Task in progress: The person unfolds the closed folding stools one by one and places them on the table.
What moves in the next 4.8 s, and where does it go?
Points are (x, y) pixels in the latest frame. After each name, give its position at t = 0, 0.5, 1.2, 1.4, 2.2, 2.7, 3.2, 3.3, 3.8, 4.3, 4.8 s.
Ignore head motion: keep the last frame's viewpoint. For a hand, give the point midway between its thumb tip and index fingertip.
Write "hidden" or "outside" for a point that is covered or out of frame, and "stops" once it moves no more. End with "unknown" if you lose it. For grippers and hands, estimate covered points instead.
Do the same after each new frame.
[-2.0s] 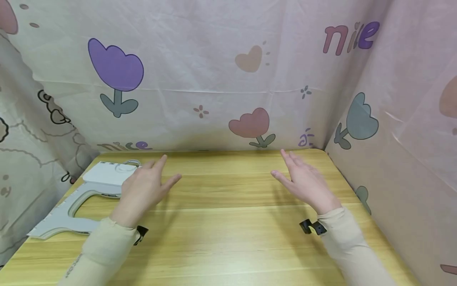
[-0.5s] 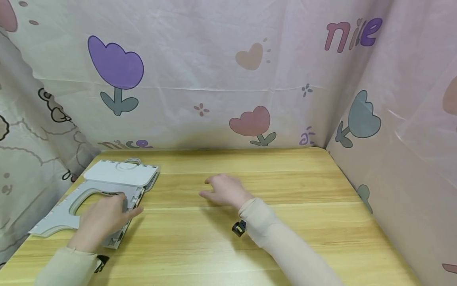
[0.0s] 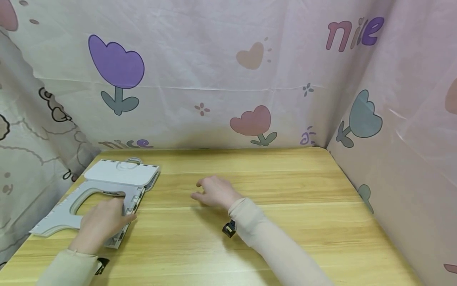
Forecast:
light grey plastic folding stool: (107, 191) (108, 190) (127, 187) (137, 185) (180, 183) (201, 186) (217, 189) (220, 190) (225, 191) (230, 188) (232, 183)
left hand: (122, 218) (122, 220) (139, 218) (147, 218) (179, 223) (196, 230) (211, 237) (212, 237) (215, 239) (218, 229) (218, 221)
right hand: (188, 192) (184, 194) (192, 194) (196, 193) (219, 191) (240, 194) (253, 201) (255, 202) (260, 206) (266, 197) (268, 186)

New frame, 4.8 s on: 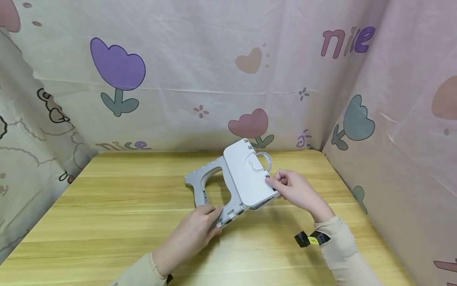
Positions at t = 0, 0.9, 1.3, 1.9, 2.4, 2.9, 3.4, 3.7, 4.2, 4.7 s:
right hand: (267, 186) (262, 177) (257, 175) (245, 173) (234, 173) (236, 179) (231, 207) (225, 213) stops

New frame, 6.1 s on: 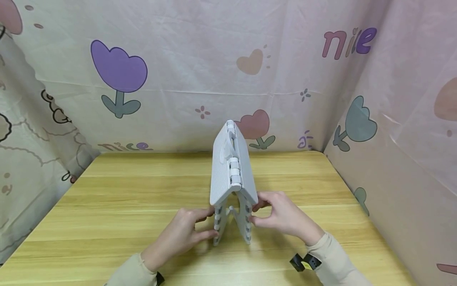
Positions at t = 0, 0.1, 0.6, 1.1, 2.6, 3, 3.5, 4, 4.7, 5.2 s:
left hand: (213, 225) (212, 225) (207, 226) (202, 227) (205, 155) (213, 156) (215, 158) stops
right hand: (245, 216) (246, 215) (246, 215) (247, 215) (239, 153) (233, 154) stops

